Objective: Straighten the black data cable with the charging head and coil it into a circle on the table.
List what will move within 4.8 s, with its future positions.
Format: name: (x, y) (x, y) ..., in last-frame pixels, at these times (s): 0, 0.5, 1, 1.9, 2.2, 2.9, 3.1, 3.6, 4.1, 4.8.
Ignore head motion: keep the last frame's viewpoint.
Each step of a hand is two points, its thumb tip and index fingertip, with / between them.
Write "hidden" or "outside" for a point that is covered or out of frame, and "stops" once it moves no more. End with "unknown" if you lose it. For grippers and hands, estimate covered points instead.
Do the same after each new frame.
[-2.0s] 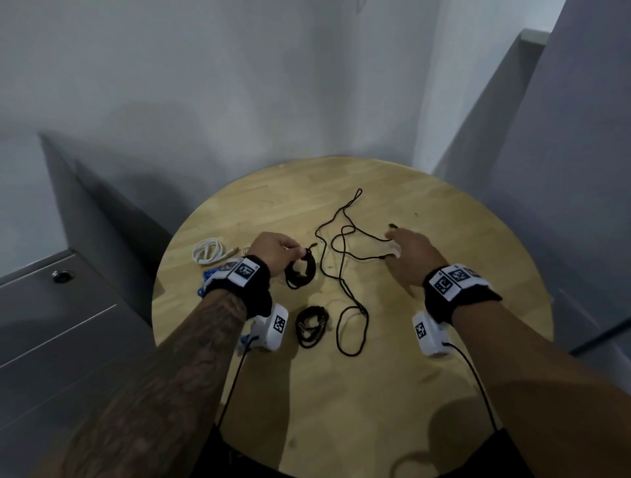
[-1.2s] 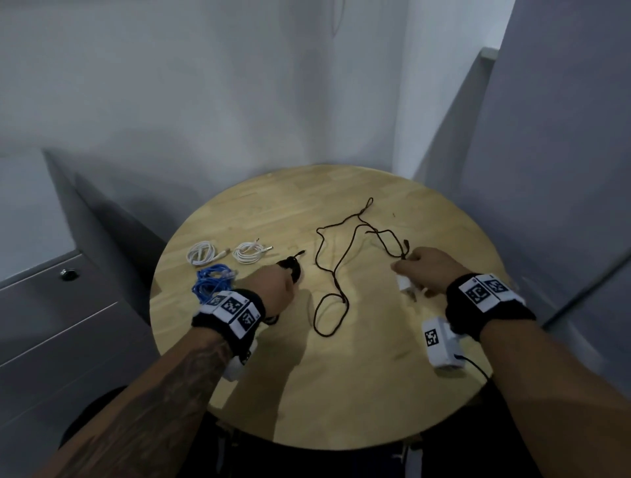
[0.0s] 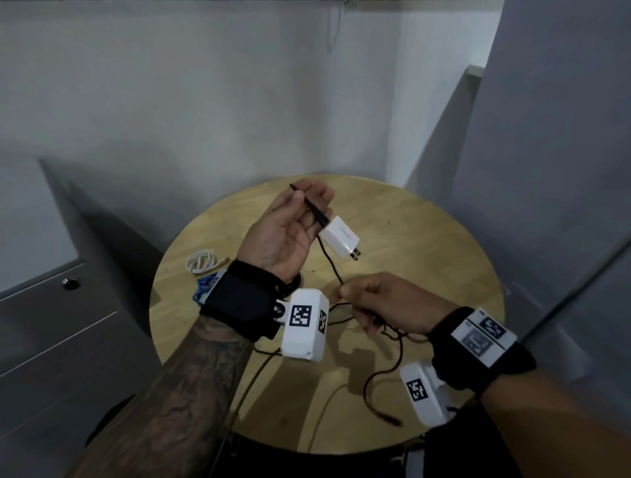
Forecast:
black cable with white charging head: (341, 271) (364, 286) (336, 264) (352, 269) (337, 257) (317, 269) (325, 269) (346, 258) (338, 283) (349, 264)
left hand: (304, 196)/(313, 185) (347, 243)/(348, 269) (296, 212)/(305, 199) (339, 257)/(332, 266) (325, 248)/(321, 267) (316, 225)/(320, 246) (299, 219)/(308, 233) (291, 218)/(300, 228) (323, 227)/(331, 238) (315, 220)/(330, 213)
right hand: (339, 286)/(329, 303) (380, 232)/(376, 227) (342, 293)/(334, 298) (414, 228)/(413, 215) (423, 210)/(413, 213) (320, 268)/(316, 245) (339, 277)/(334, 273) (438, 258)/(419, 261) (350, 245)/(339, 266) (342, 274)/(334, 286)

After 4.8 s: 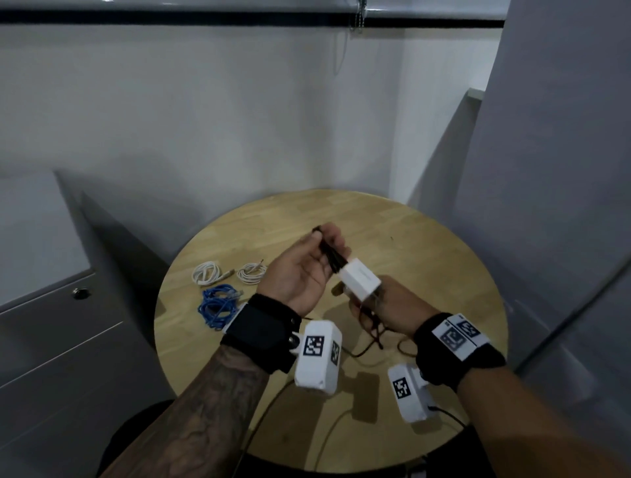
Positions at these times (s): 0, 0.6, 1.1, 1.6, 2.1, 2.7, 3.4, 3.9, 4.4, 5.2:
black cable with white charging head: (353, 279) (356, 294) (331, 271) (325, 273) (326, 293) (315, 271) (354, 286) (344, 286) (344, 270) (319, 263)
left hand: (320, 235)/(335, 229) (336, 253)/(345, 264) (288, 234)/(286, 262) (305, 234)/(305, 259) (321, 241)/(323, 268) (279, 230)/(288, 223) (337, 270)/(330, 280) (329, 261)/(318, 276) (338, 270)/(328, 283) (287, 231)/(298, 224)
right hand: (346, 289)/(338, 300) (359, 281)/(348, 278) (416, 249)/(418, 261) (389, 246)/(392, 240) (344, 266)/(342, 274) (325, 313)/(322, 321) (416, 224)/(406, 235) (409, 240)/(409, 235) (372, 257)/(375, 257) (330, 300)/(323, 307)

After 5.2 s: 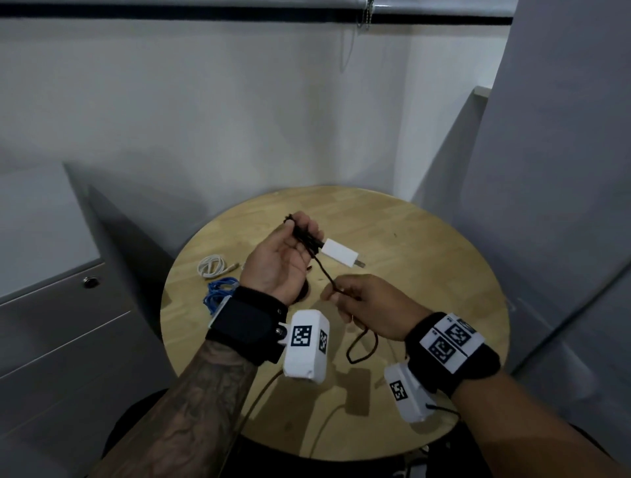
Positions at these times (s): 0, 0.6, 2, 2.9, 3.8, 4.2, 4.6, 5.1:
black cable with white charging head: (323, 256) (325, 256) (304, 257) (298, 251) (332, 282) (332, 281) (320, 283) (340, 301)
left hand: (293, 224)/(304, 217) (305, 246)/(298, 267) (285, 233)/(295, 229) (268, 227)/(281, 220) (314, 242)/(325, 257) (309, 245)/(325, 261) (313, 248)/(314, 257) (344, 268)/(345, 277)
right hand: (334, 293)/(326, 299) (409, 224)/(414, 243) (333, 291)/(340, 307) (344, 284)/(342, 299) (336, 276)/(332, 287) (343, 270)/(345, 281) (353, 241)/(347, 269) (380, 238)/(381, 253)

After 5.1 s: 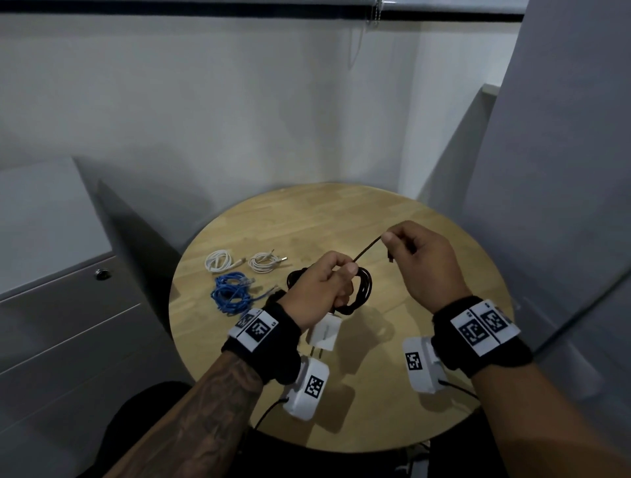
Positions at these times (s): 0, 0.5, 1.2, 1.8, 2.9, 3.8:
left hand: (352, 264)/(352, 273) (338, 258)/(339, 264) (347, 265)/(341, 271) (351, 278)/(343, 294) (358, 263)/(372, 263) (350, 278)/(348, 280)
right hand: (387, 234)/(389, 250) (354, 263)/(351, 261) (350, 260)/(355, 268) (354, 264)/(358, 271) (364, 241)/(367, 260) (369, 325)/(388, 341)

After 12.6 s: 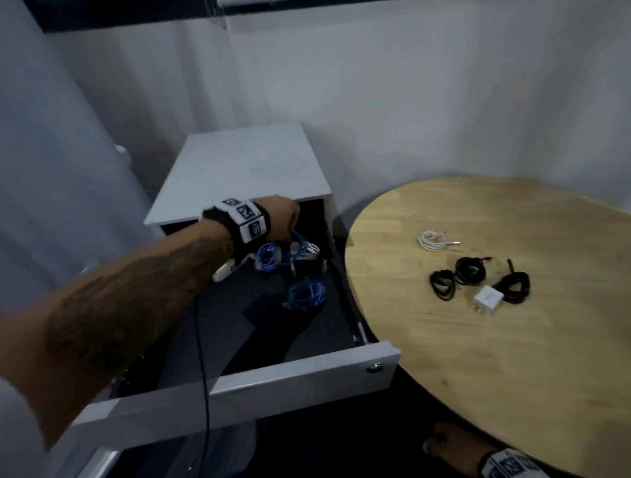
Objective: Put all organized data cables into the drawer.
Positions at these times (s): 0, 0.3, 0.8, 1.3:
coiled white cable with metal plug: (433, 239) (433, 239) (442, 237) (415, 210)
small coiled blue cable: (269, 257) (276, 290) (267, 253) hidden
left hand: (288, 244)/(287, 232) (273, 272)/(274, 265) (438, 228)/(424, 229) (409, 203)/(398, 210)
right hand: (417, 433)/(416, 411) (418, 431)/(419, 432) unknown

